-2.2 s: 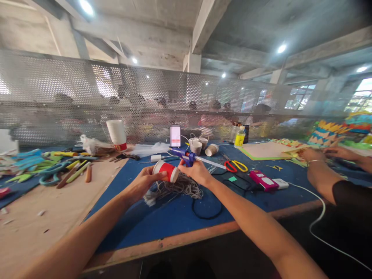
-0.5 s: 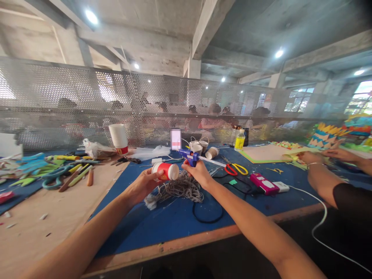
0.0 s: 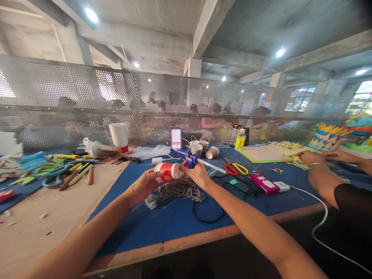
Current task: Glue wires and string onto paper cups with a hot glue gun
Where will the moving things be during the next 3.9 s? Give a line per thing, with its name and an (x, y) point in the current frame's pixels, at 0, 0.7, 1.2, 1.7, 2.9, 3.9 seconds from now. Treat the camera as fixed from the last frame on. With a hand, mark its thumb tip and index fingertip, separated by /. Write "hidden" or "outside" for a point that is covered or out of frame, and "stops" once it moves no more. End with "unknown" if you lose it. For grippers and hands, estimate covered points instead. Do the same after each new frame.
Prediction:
right hand: (179, 166)/(182, 168) (181, 166)/(183, 166) (177, 170)/(178, 171) (178, 169)/(181, 170) (176, 173)/(178, 173) (175, 173)/(178, 173)

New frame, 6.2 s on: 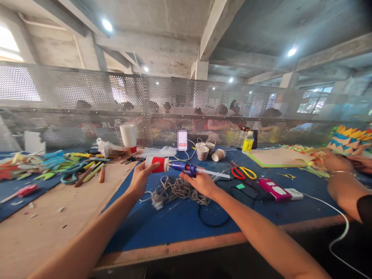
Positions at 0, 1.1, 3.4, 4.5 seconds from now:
red and white paper cup: (157, 164) (157, 164) (159, 165) (168, 172)
left hand: (160, 164)/(161, 162) (160, 164)/(161, 163) (161, 165)/(162, 163) (170, 168)/(174, 165)

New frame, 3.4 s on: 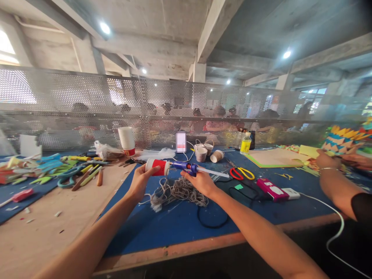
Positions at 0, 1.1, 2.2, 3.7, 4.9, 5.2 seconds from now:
red and white paper cup: (158, 167) (167, 174) (171, 177) stops
left hand: (160, 167)/(160, 166) (168, 170)/(172, 167) (173, 178)/(174, 174) (173, 180)/(175, 175) stops

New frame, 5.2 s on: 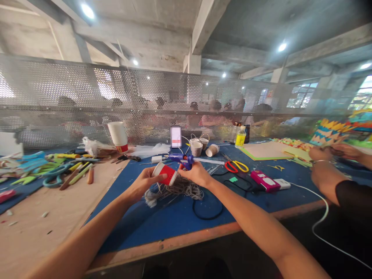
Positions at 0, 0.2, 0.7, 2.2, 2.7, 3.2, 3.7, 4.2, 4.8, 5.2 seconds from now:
red and white paper cup: (165, 174) (165, 174) (165, 174) (157, 163) (151, 160) stops
left hand: (168, 177)/(171, 172) (169, 177)/(171, 173) (168, 179)/(170, 174) (158, 163)/(160, 161) (154, 160)/(155, 158) stops

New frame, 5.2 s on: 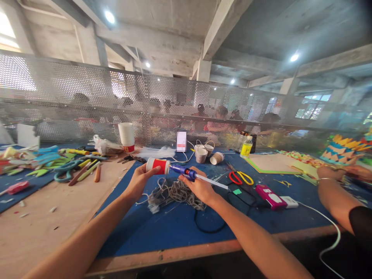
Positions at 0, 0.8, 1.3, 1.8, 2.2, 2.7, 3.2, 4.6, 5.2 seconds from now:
red and white paper cup: (158, 167) (159, 167) (159, 167) (158, 166) (159, 168) (169, 175) (170, 176) stops
blue hot glue gun: (184, 171) (186, 170) (186, 170) (184, 171) (190, 167) (195, 162) (196, 162) (198, 161) (199, 160)
left hand: (161, 167)/(163, 164) (162, 168)/(163, 165) (162, 168)/(163, 165) (160, 167)/(162, 164) (161, 167)/(162, 164) (168, 173)/(174, 170) (171, 176)/(175, 172) (172, 181)/(176, 176) (172, 179)/(177, 173)
right hand: (182, 176)/(188, 179) (182, 175)/(187, 176) (183, 174)/(188, 176) (181, 176)/(188, 179) (184, 172)/(184, 177) (184, 172)/(186, 171) (185, 171)/(188, 172) (189, 167)/(191, 169) (188, 168)/(190, 171)

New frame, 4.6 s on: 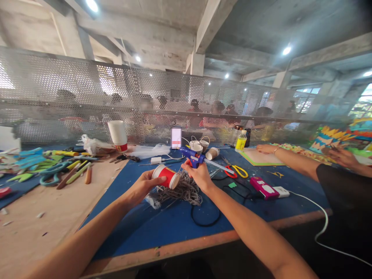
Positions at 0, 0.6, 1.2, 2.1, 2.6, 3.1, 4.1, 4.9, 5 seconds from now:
red and white paper cup: (166, 177) (166, 176) (166, 175) (165, 174) (165, 173) (165, 171) (154, 164) stops
blue hot glue gun: (193, 157) (193, 156) (191, 157) (188, 160) (188, 159) (189, 159) (181, 167) stops
left hand: (167, 178)/(171, 173) (166, 177)/(171, 171) (166, 176)/(171, 172) (166, 177)/(171, 171) (166, 176)/(170, 169) (166, 177)/(169, 170) (156, 166)/(157, 163) stops
right hand: (183, 164)/(185, 166) (182, 165)/(185, 167) (181, 167)/(184, 168) (179, 169)/(182, 170) (179, 168)/(183, 169) (178, 169)/(181, 167) (176, 173)/(178, 176) (177, 172)/(180, 173) (176, 172)/(180, 173)

